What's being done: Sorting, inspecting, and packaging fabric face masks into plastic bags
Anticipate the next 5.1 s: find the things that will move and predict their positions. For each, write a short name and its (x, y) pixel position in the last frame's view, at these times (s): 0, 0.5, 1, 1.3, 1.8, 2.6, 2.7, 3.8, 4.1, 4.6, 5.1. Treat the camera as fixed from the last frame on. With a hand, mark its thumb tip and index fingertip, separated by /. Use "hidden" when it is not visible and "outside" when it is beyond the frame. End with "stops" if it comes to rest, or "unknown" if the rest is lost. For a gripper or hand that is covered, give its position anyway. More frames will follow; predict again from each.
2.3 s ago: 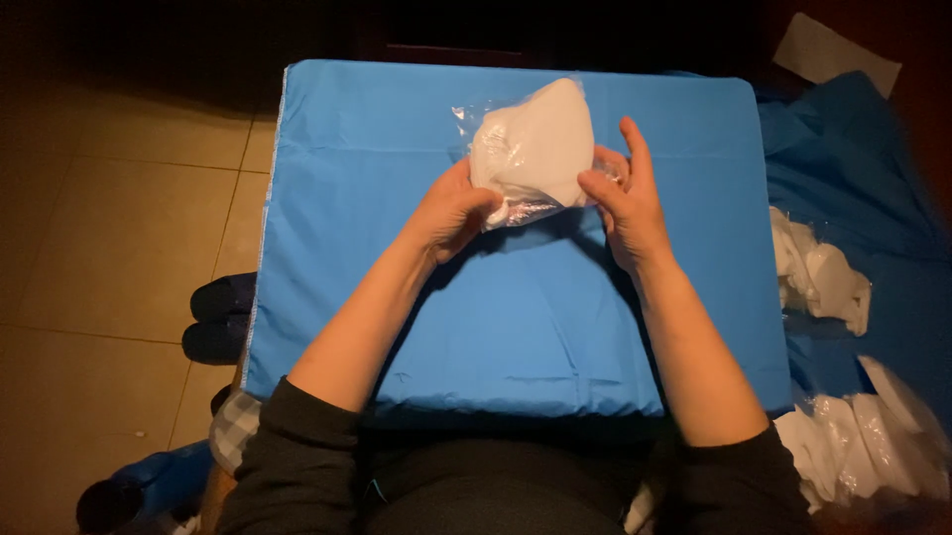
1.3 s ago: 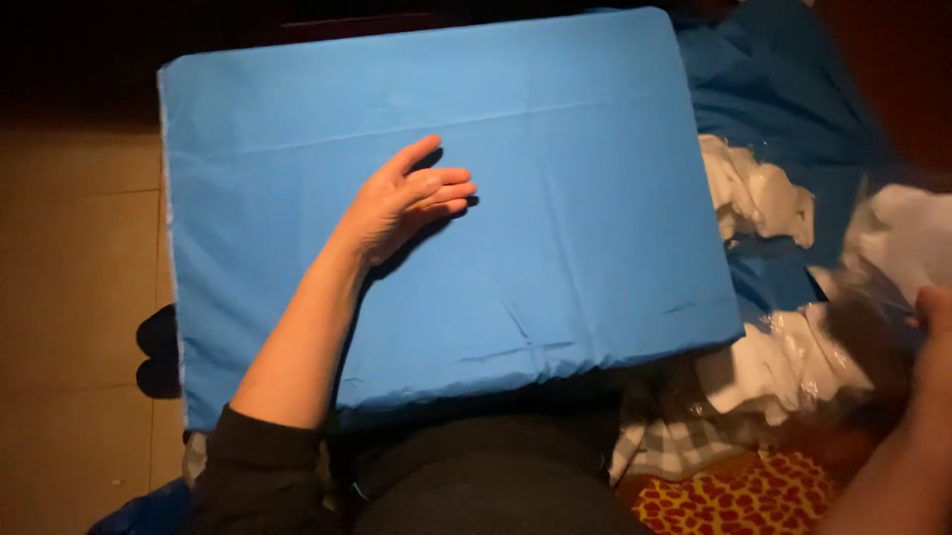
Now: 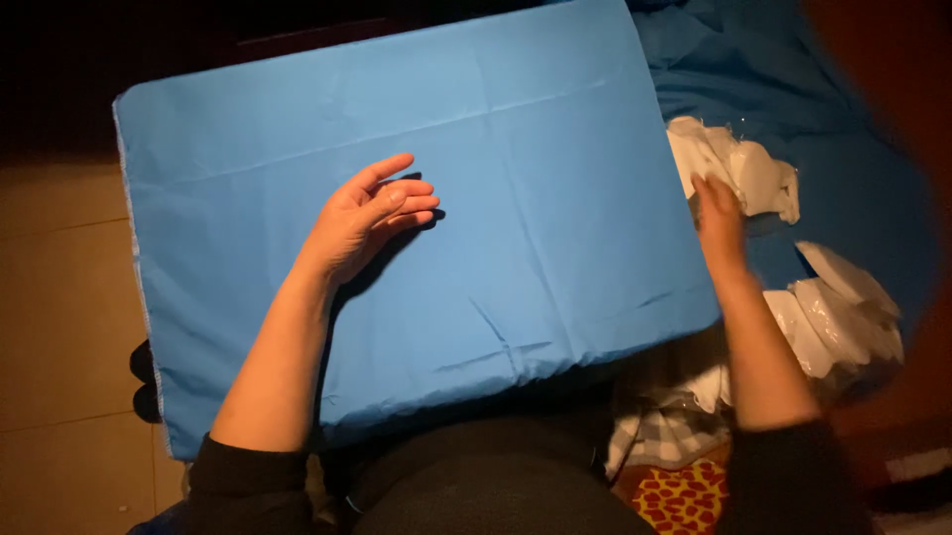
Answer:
clear plastic bag: (696, 158) (695, 162) (744, 91) (417, 136) (65, 98) (229, 186) (215, 172) stops
stack of white masks: (696, 158) (695, 162) (743, 79) (413, 125) (319, 175) (502, 111) (518, 108) (463, 116) stops
white face mask: hidden hidden hidden hidden hidden hidden hidden (592, 65) (454, 116) (433, 148) (434, 155)
left hand: (404, 193)/(409, 160) (394, 193)/(403, 162) (393, 183)/(411, 161) (337, 105)/(375, 74) (195, 65)/(223, 34) (179, 103)/(142, 84) (209, 116)/(172, 86) (373, 184)/(380, 162) (375, 180)/(347, 126) (357, 175)/(362, 152) (365, 181)/(363, 164)
right hand: (691, 200)/(700, 179) (698, 187)/(703, 168) (800, 126)/(802, 97) (529, 148)/(518, 105) (405, 188)/(418, 104) (579, 91)/(595, 52) (590, 89)/(609, 60) (638, 63)/(634, 55) (502, 116)/(501, 106) (480, 147)/(466, 118) (471, 156)/(465, 152)

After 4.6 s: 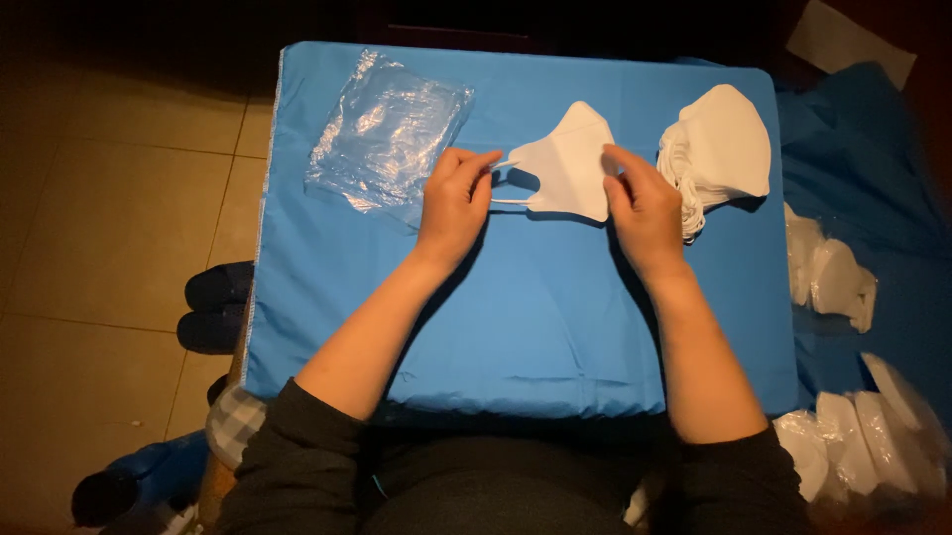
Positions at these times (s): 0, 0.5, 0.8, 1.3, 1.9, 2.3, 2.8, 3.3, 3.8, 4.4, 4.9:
white face mask: hidden hidden hidden (725, 139) (734, 116) (585, 153) (567, 170) stops
left hand: (485, 172)/(498, 152) (489, 179)/(494, 163) (491, 178)/(495, 158) (490, 170)/(496, 157) (492, 170)/(497, 154) (509, 184)/(506, 143) (494, 179)/(500, 156) (501, 188)/(499, 166) (497, 180)/(499, 159) stops
right hand: (611, 177)/(608, 147) (598, 183)/(594, 178) (731, 155)/(741, 124) (743, 168)/(773, 150) (771, 145)/(780, 145) (624, 184)/(649, 132) (606, 187)/(605, 154) (605, 193)/(599, 176) (731, 165)/(773, 140) (765, 158)/(777, 149) (771, 142)/(780, 136)

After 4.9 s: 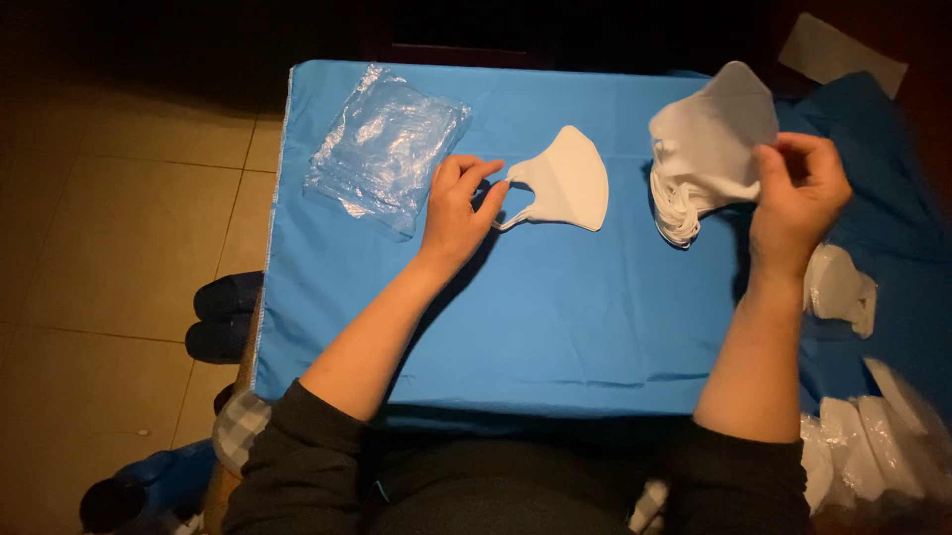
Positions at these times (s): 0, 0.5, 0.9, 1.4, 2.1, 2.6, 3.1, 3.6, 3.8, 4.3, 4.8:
white face mask: (720, 132) (577, 163) (567, 175) (563, 179) (566, 182) (566, 182) (566, 182) hidden hidden hidden hidden
white face mask: hidden hidden hidden hidden (713, 149) (715, 146) (652, 140) (573, 164) (566, 173) stops
right hand: (762, 148)/(770, 142) (615, 187)/(631, 145) (606, 186)/(607, 154) (598, 191)/(592, 183) (729, 171)/(775, 142) (756, 160)/(764, 157) (684, 163)/(699, 156) (616, 183)/(628, 147) (609, 188)/(607, 157) (605, 196)/(590, 184) (701, 162)/(710, 138)

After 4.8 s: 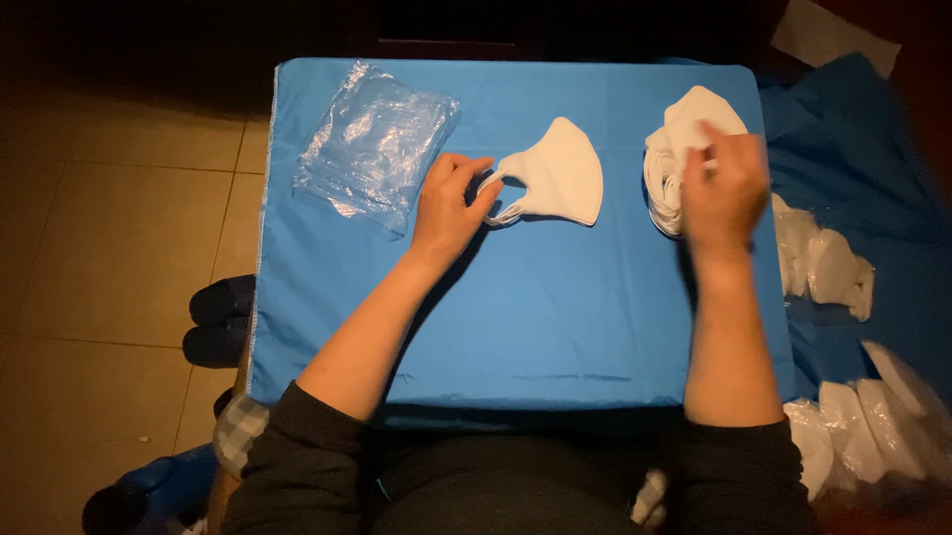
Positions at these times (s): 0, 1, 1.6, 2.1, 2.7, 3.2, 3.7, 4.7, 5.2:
white face mask: (699, 131) (704, 124) (578, 149) (557, 171) (554, 174) (556, 175) (556, 175) (556, 175) hidden
white face mask: hidden hidden hidden hidden hidden (702, 140) (702, 139) (697, 124) (579, 147)
left hand: (496, 184)/(489, 162) (489, 173)/(486, 154) (498, 177)/(488, 133) (490, 185)/(493, 162) (490, 190)/(492, 169) (492, 178)/(489, 158) (491, 178)/(490, 159) (492, 178)/(489, 156) (501, 178)/(500, 148)
right hand: (691, 151)/(699, 128) (760, 140)/(763, 134) (621, 165)/(638, 134) (596, 176)/(593, 150) (587, 183)/(582, 176) (715, 158)/(763, 125) (717, 161)/(750, 136) (742, 139)/(748, 128) (619, 170)/(639, 125)

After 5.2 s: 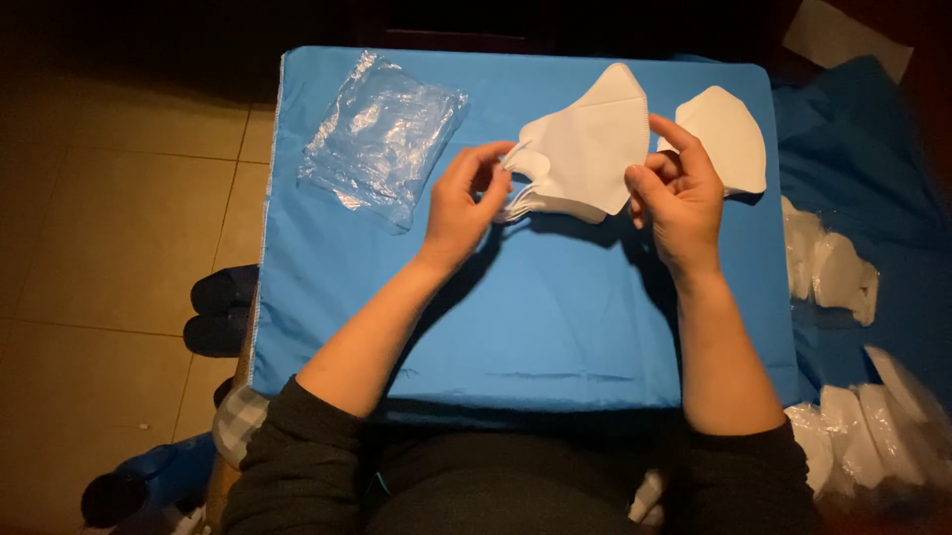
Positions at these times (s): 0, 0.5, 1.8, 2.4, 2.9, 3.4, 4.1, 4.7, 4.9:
white face mask: (591, 144) (565, 169) (566, 179) (566, 179) (566, 179) hidden hidden hidden hidden
white face mask: hidden hidden (716, 138) (722, 124) (636, 137) (584, 146) (564, 169) stops
left hand: (509, 174)/(509, 143) (492, 180)/(499, 161) (494, 174)/(496, 152) (493, 175)/(494, 153) (532, 204)/(508, 128) (499, 171)/(499, 136) (498, 183)/(501, 161) (505, 183)/(496, 156) (500, 177)/(496, 150)
right hand: (630, 168)/(651, 123) (602, 180)/(600, 148) (721, 164)/(769, 136) (776, 141)/(778, 139) (682, 156)/(692, 148) (632, 163)/(648, 122) (599, 185)/(586, 165) (669, 159)/(672, 131) (723, 158)/(763, 121)

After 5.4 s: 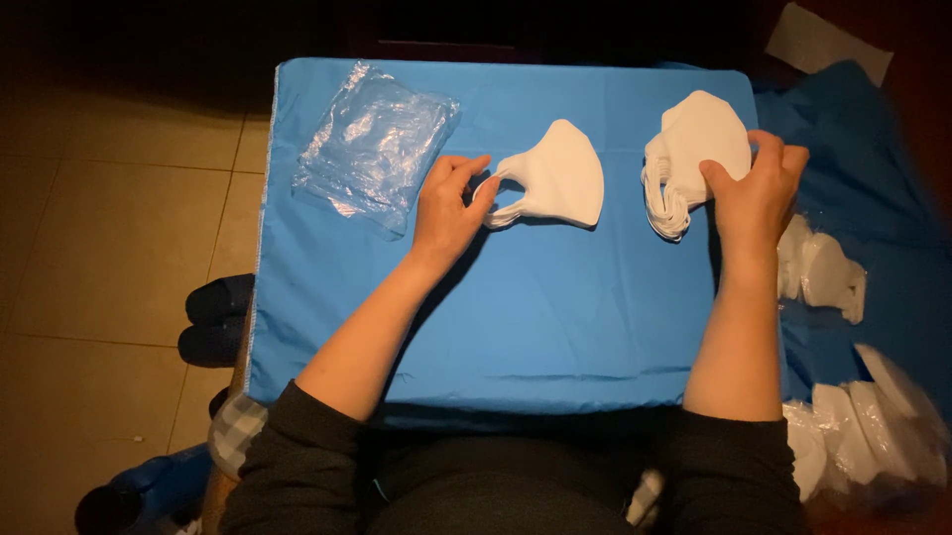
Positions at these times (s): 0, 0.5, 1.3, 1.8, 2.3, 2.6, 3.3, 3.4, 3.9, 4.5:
white face mask: (704, 143) (714, 130) (568, 156) (556, 172) (556, 174) (555, 174) (557, 176) (557, 176) (557, 176) hidden
white face mask: hidden hidden (703, 149) (703, 149) (703, 149) (703, 149) (703, 149) (703, 149) (704, 133) (578, 153)
left hand: (490, 182)/(488, 158) (490, 182)/(488, 159) (491, 174)/(489, 137) (489, 181)/(494, 161) (489, 187)/(494, 168) (489, 187)/(493, 165) (496, 181)/(488, 153) (494, 181)/(488, 154) (494, 180)/(489, 154) (528, 201)/(502, 133)
right hand: (707, 168)/(751, 139) (765, 145)/(765, 135) (613, 171)/(633, 130) (594, 180)/(591, 153) (590, 184)/(580, 172) (591, 185)/(579, 172) (718, 167)/(759, 140) (719, 166)/(742, 147) (746, 145)/(757, 142) (619, 172)/(645, 132)

